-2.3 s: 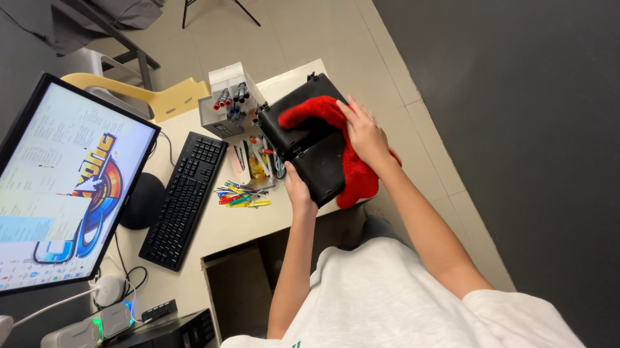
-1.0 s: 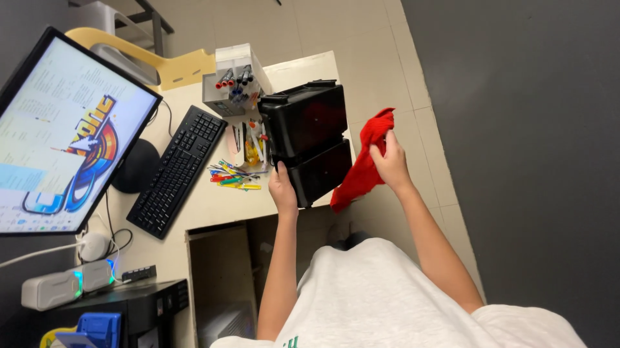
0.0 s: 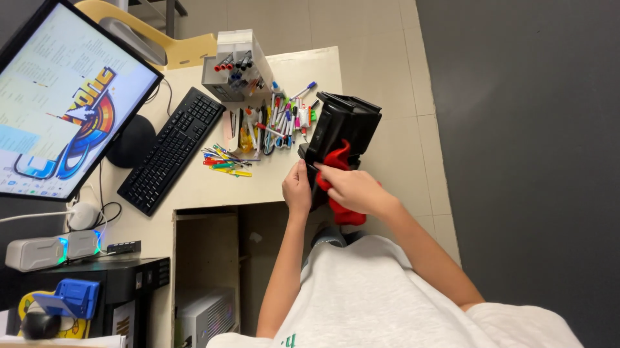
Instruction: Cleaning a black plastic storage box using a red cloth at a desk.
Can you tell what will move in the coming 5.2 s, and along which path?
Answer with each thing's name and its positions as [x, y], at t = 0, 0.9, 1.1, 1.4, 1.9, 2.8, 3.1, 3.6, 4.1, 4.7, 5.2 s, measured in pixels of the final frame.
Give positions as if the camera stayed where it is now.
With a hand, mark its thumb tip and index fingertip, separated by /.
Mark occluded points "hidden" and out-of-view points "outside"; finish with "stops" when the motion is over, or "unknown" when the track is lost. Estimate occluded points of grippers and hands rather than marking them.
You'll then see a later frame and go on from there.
black plastic storage box: [341, 133] [337, 135] [337, 135] [331, 134] [347, 142] [321, 159] [318, 160] [313, 163] [323, 162] [329, 166] [319, 166]
red cloth: [339, 184] [351, 184] [352, 186] [355, 180] [354, 196] [379, 182] [377, 188] [374, 189] [379, 187] [377, 191] [337, 138]
left hand: [301, 161]/[306, 167] [292, 155]/[306, 165] [293, 159]/[310, 164] [288, 157]/[305, 164] [300, 161]/[310, 175] [282, 166]/[298, 168] [280, 173]/[293, 169] [276, 177]/[290, 173] [283, 180]/[293, 173] [283, 159]/[298, 157] [291, 151]/[299, 146]
right hand: [332, 188]/[320, 168] [340, 171]/[330, 157] [340, 177]/[331, 161] [354, 171]/[358, 149] [342, 180]/[335, 166] [383, 157]/[377, 147] [374, 165]/[361, 154] [370, 163]/[358, 156] [368, 133]/[366, 124] [359, 143]/[351, 146] [337, 147]/[338, 129]

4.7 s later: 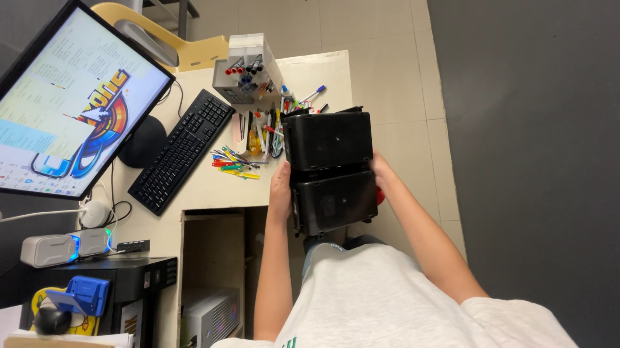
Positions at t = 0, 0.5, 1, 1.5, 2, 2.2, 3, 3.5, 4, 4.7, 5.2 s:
black plastic storage box: [331, 169] [322, 169] [321, 175] [325, 176] [328, 166] [329, 162] [294, 185] [324, 143] [343, 148] [341, 147] [341, 143]
red cloth: [380, 194] [339, 142] [330, 144] [330, 156] [340, 134] [342, 134] [337, 159] [331, 159] [322, 154] [333, 142] [325, 161]
left hand: [286, 162]/[301, 159] [294, 154]/[303, 149] [297, 152]/[305, 167] [305, 147]/[311, 158] [315, 151]/[313, 165] [318, 151]/[312, 166] [320, 151]/[311, 150] [306, 147]/[297, 150] [292, 163]/[291, 156] [296, 147]/[301, 135] [299, 137]/[307, 136]
right hand: [362, 146]/[354, 150] [339, 151]/[340, 133] [332, 163]/[325, 147] [336, 178]/[322, 158] [338, 140]/[322, 121] [340, 145]/[328, 129] [337, 165]/[329, 153] [336, 160]/[330, 154] [319, 164]/[310, 151] [333, 157]/[326, 141] [335, 180]/[315, 167]

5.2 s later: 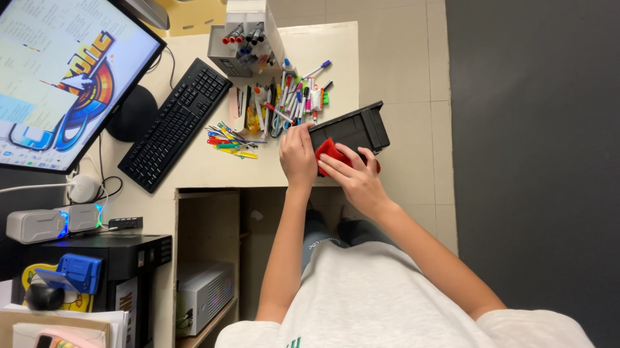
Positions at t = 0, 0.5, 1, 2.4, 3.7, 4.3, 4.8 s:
black plastic storage box: [349, 135] [343, 137] [353, 131] [337, 146] [330, 149] [335, 142] [315, 152]
red cloth: [332, 155] [351, 130] [356, 153] [379, 161] [373, 151] [351, 160] [353, 149]
left hand: [305, 128]/[312, 127] [310, 127]/[312, 124] [319, 132]/[317, 119] [316, 135]/[326, 116] [339, 116]/[332, 121] [297, 131]/[301, 140] [278, 145]/[279, 159]
right hand: [341, 175]/[322, 162] [358, 147]/[343, 128] [334, 156]/[327, 133] [373, 134]/[364, 114] [391, 127]/[386, 112] [316, 161]/[305, 148] [332, 144]/[324, 129]

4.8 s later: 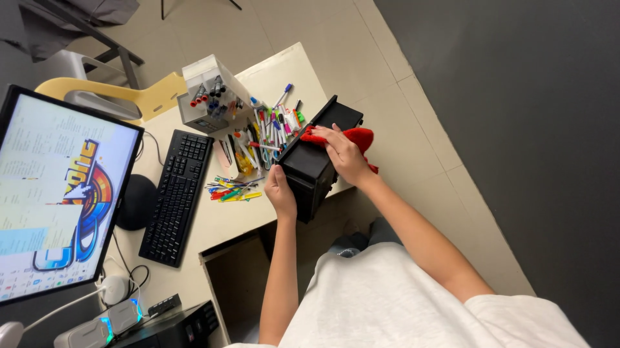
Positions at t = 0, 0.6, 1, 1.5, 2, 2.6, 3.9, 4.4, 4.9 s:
black plastic storage box: [315, 159] [305, 166] [301, 164] [305, 152] [313, 149] [327, 153] [332, 159] stops
red cloth: [349, 141] [315, 148] [337, 169] [328, 180] [365, 170] [400, 135] [348, 149] [337, 147] [347, 157]
left hand: [279, 166]/[284, 179] [265, 169]/[280, 169] [258, 184]/[275, 177] [257, 179]/[266, 168] [301, 171]/[293, 170] [341, 206]/[335, 196] [304, 192]/[297, 178] [300, 192]/[291, 181] [299, 193]/[290, 181]
right hand: [328, 145]/[314, 134] [296, 134]/[286, 114] [317, 185]/[321, 159] [321, 197]/[321, 169] [397, 153]/[385, 146] [418, 128]/[402, 127] [297, 154]/[297, 151] [307, 160]/[291, 146] [352, 180]/[336, 167]

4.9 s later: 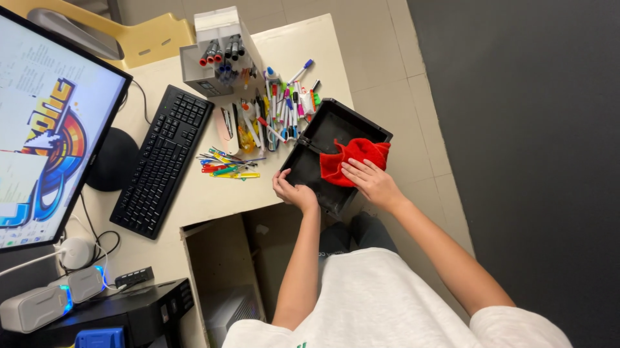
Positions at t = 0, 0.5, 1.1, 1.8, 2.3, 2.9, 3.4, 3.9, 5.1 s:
black plastic storage box: [331, 157] [332, 158] [337, 152] [326, 161] [324, 159] [325, 163] [323, 165] [319, 165] [315, 162]
red cloth: [355, 160] [371, 157] [380, 99] [323, 108] [331, 108] [329, 102] [331, 109] [341, 107] [385, 153]
left hand: [296, 187]/[289, 173] [295, 185]/[287, 170] [339, 139]/[303, 142] [330, 150]/[303, 139] [331, 153]/[305, 140] [328, 154]/[302, 144] [320, 157]/[297, 147] [318, 157]/[293, 151] [317, 152]/[291, 148]
right hand: [356, 184]/[342, 169] [391, 158]/[386, 151] [332, 101]/[324, 88] [315, 119]/[307, 114] [334, 95]/[332, 94] [337, 101]/[333, 96] [332, 107]/[334, 103] [338, 97]/[333, 88] [394, 165]/[374, 146]

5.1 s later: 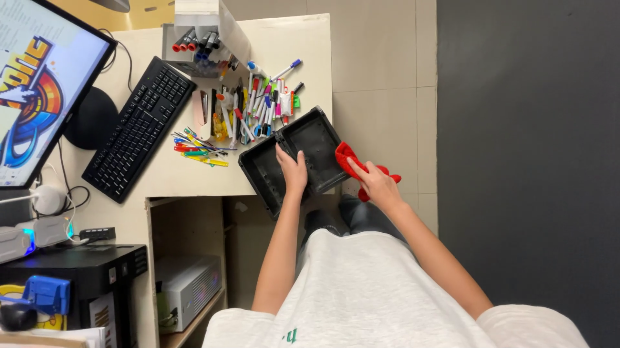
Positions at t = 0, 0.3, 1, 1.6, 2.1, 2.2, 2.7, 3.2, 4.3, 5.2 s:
black plastic storage box: [294, 161] [306, 156] [322, 151] [327, 152] [328, 149] [329, 146] [327, 153] [319, 159] [326, 174] [304, 175]
red cloth: [358, 168] [368, 166] [310, 212] [314, 189] [302, 179] [302, 181] [294, 191] [326, 223] [323, 175] [325, 179]
left hand: [298, 152]/[275, 143] [287, 168]/[261, 153] [288, 185]/[277, 173] [282, 183]/[277, 174] [289, 177]/[286, 171] [290, 175]/[290, 172] [269, 176]/[285, 172] [287, 176]/[274, 176] [295, 180]/[286, 183] [296, 179]/[287, 177]
right hand: [364, 180]/[349, 159] [369, 179]/[364, 154] [301, 226]/[296, 209] [278, 176]/[274, 165] [267, 147]/[266, 145] [266, 150]/[265, 147] [292, 197]/[277, 186] [313, 208]/[307, 200] [319, 164]/[314, 145] [312, 140]/[311, 122]

